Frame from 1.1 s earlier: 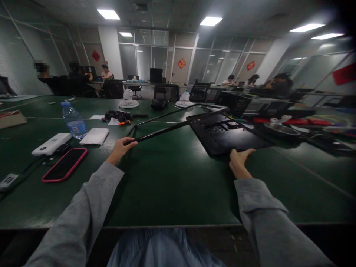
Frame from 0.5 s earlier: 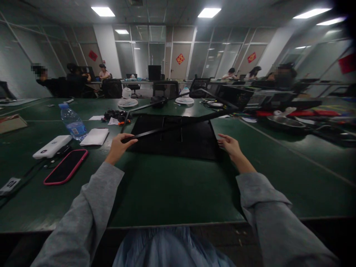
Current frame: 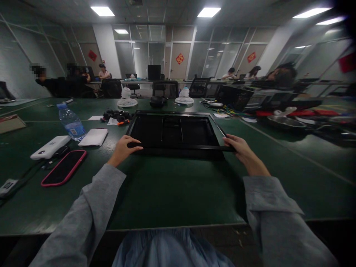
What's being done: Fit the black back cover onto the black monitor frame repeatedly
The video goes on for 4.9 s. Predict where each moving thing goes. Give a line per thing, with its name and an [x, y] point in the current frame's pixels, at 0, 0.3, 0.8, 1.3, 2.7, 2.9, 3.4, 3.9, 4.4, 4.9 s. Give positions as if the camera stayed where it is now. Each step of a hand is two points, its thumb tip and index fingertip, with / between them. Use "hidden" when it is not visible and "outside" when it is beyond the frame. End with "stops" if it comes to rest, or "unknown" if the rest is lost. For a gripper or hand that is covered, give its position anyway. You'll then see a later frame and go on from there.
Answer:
black rectangular monitor frame: [174, 129] [174, 129] [174, 130] [174, 135] [170, 137] stops
left hand: [142, 146]/[140, 142] [140, 149]/[138, 146] [142, 151]/[139, 149] [141, 152]/[139, 149] [127, 143]/[124, 143] [127, 142]/[124, 143] [135, 141]/[128, 130] [141, 146]/[141, 138] [141, 145]/[136, 131] [139, 145]/[135, 131]
right hand: [222, 136]/[224, 135] [217, 142]/[220, 135] [218, 143]/[220, 137] [218, 147]/[219, 142] [215, 144]/[214, 139] [215, 144]/[214, 139] [209, 141]/[220, 128] [198, 145]/[202, 132] [199, 145]/[204, 132] [199, 145]/[207, 130]

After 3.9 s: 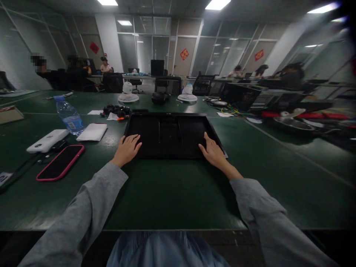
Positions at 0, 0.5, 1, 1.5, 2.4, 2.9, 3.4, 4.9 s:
left hand: [140, 144]/[141, 135] [140, 143]/[136, 128] [139, 143]/[134, 127] [133, 144]/[135, 128] [135, 142]/[133, 126] stops
right hand: [200, 145]/[205, 132] [201, 145]/[206, 131] [201, 145]/[210, 129] [202, 145]/[208, 131] [202, 145]/[214, 129] [202, 145]/[203, 134] [201, 145]/[199, 139] [202, 145]/[211, 129]

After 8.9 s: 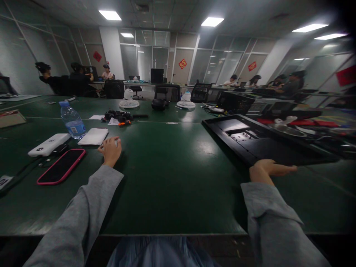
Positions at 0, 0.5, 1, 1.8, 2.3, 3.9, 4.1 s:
black rectangular monitor frame: hidden [262, 139] [247, 116] [182, 128] [174, 139] [172, 146] [172, 145]
left hand: [119, 140]/[119, 138] [119, 140]/[120, 139] [120, 140]/[120, 139] [133, 140]/[130, 134] [129, 143]/[128, 141] [131, 147]/[130, 145] [134, 147]/[132, 141]

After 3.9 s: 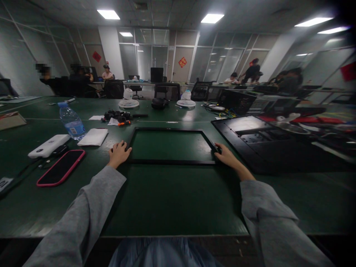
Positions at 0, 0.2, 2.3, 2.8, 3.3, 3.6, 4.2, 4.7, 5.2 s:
black rectangular monitor frame: [172, 145] [172, 145] [160, 87] [164, 88] [180, 115] [180, 132] [180, 135] [175, 139] [174, 139]
black monitor back cover: [266, 141] [266, 141] [241, 134] [189, 134] [182, 137] [182, 137] [182, 137] [182, 137] [176, 139]
left hand: [131, 148]/[129, 145] [134, 147]/[132, 142] [130, 137]/[129, 137] [131, 137]/[128, 136] [139, 143]/[136, 140] [146, 150]/[143, 146] [147, 152]/[146, 149] [140, 144]/[137, 148] [130, 143]/[129, 141]
right hand: [215, 153]/[213, 144] [216, 152]/[213, 143] [248, 154]/[273, 154] [219, 149]/[223, 137] [235, 138]/[230, 137] [224, 141]/[223, 139] [224, 148]/[224, 140] [219, 147]/[218, 139] [219, 147]/[218, 139]

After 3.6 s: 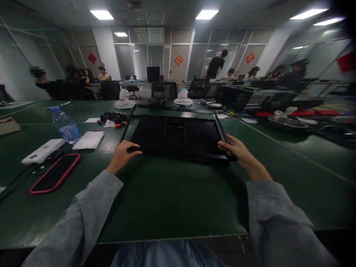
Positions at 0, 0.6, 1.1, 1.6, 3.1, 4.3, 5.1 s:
black rectangular monitor frame: [176, 131] [176, 134] [171, 139] [170, 139] [167, 139] [165, 139] [173, 136]
black monitor back cover: [176, 137] [176, 137] [176, 137] [169, 139] [168, 140] [165, 140] [172, 137]
left hand: [141, 151]/[139, 147] [144, 154]/[142, 150] [135, 145]/[133, 150] [126, 145]/[125, 143] [122, 143]/[121, 145] [113, 141]/[111, 136] [115, 141]/[112, 137]
right hand: [221, 138]/[220, 136] [221, 145]/[221, 137] [216, 145]/[215, 137] [216, 145]/[215, 137] [214, 143]/[212, 138] [208, 145]/[206, 138] [214, 142]/[215, 134]

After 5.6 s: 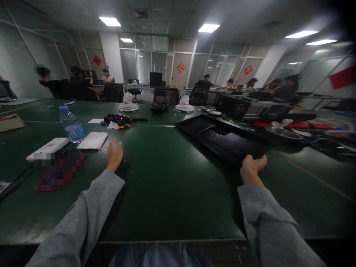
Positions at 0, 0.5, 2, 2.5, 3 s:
black rectangular monitor frame: [209, 142] [259, 143] [186, 128] [172, 145] [170, 145]
black monitor back cover: [209, 143] [259, 144] [261, 146] stops
left hand: [120, 143]/[117, 139] [120, 143]/[118, 139] [127, 142]/[119, 136] [128, 148]/[127, 147] [129, 150]/[128, 150]

